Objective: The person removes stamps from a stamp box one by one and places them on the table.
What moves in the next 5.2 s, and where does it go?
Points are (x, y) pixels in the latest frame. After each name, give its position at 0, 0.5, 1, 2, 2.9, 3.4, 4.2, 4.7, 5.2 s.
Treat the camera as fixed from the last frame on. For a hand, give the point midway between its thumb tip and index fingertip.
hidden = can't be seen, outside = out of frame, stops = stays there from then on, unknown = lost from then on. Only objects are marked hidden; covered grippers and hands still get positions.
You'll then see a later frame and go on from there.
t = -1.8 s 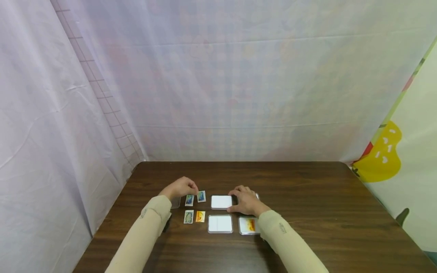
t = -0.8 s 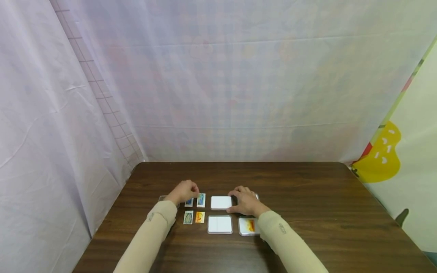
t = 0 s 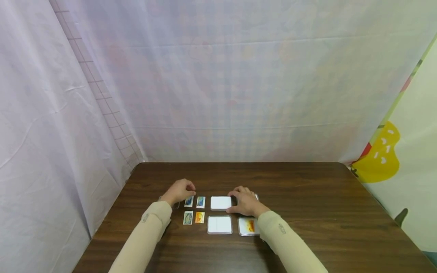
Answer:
clear plastic box lid: (172, 204) (172, 204) (170, 203) (169, 203) (169, 198) (180, 195) (209, 196) (218, 198) (219, 201)
left hand: (201, 191) (190, 190) (177, 197) (173, 201) (173, 196) (184, 193) (213, 194) (222, 196) (222, 199)

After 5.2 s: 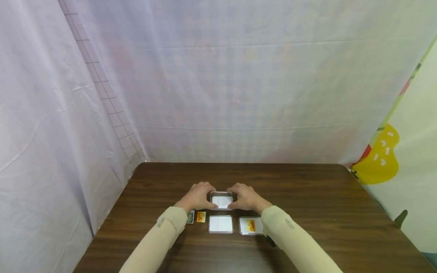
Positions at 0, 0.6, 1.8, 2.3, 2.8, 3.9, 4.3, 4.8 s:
left hand: (223, 198) (223, 200) (224, 200) (223, 200) (223, 197) (234, 192) (244, 196) (248, 198)

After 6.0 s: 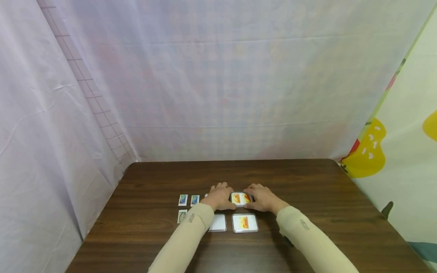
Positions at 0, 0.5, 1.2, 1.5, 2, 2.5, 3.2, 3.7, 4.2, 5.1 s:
clear plastic box lid: (242, 199) (242, 199) (241, 198) (242, 198) (248, 196) (263, 196) (277, 198) (282, 199) (285, 200) (288, 200)
right hand: (249, 196) (249, 196) (250, 197) (250, 197) (255, 196) (270, 195) (284, 197) (289, 198) (292, 198) (281, 189)

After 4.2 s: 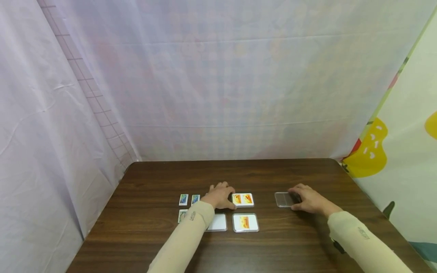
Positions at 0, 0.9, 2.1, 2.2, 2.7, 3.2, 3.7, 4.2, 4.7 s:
right hand: (293, 198) (281, 188) (257, 188) (256, 189) (255, 191) (255, 192) (255, 192) (257, 189) (258, 187)

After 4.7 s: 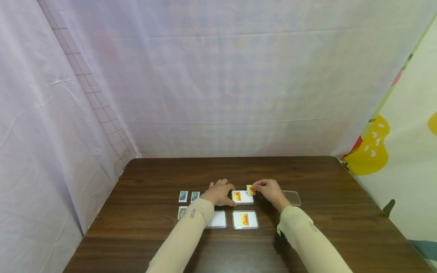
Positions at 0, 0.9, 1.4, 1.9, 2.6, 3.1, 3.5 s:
yellow-orange postage stamp: (251, 190) (259, 194) (259, 196) stops
right hand: (258, 185) (266, 188) (266, 190) (267, 190) (266, 186) (258, 185) (253, 186)

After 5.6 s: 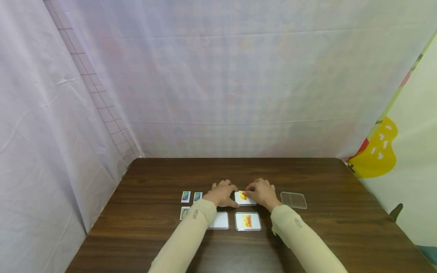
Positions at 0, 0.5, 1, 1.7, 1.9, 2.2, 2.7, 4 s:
yellow-orange postage stamp: (243, 196) (243, 194) (245, 193) (254, 190) (258, 190) (266, 190) (271, 194) (273, 199)
right hand: (251, 191) (251, 189) (252, 188) (262, 187) (267, 187) (274, 187) (279, 191) (280, 194)

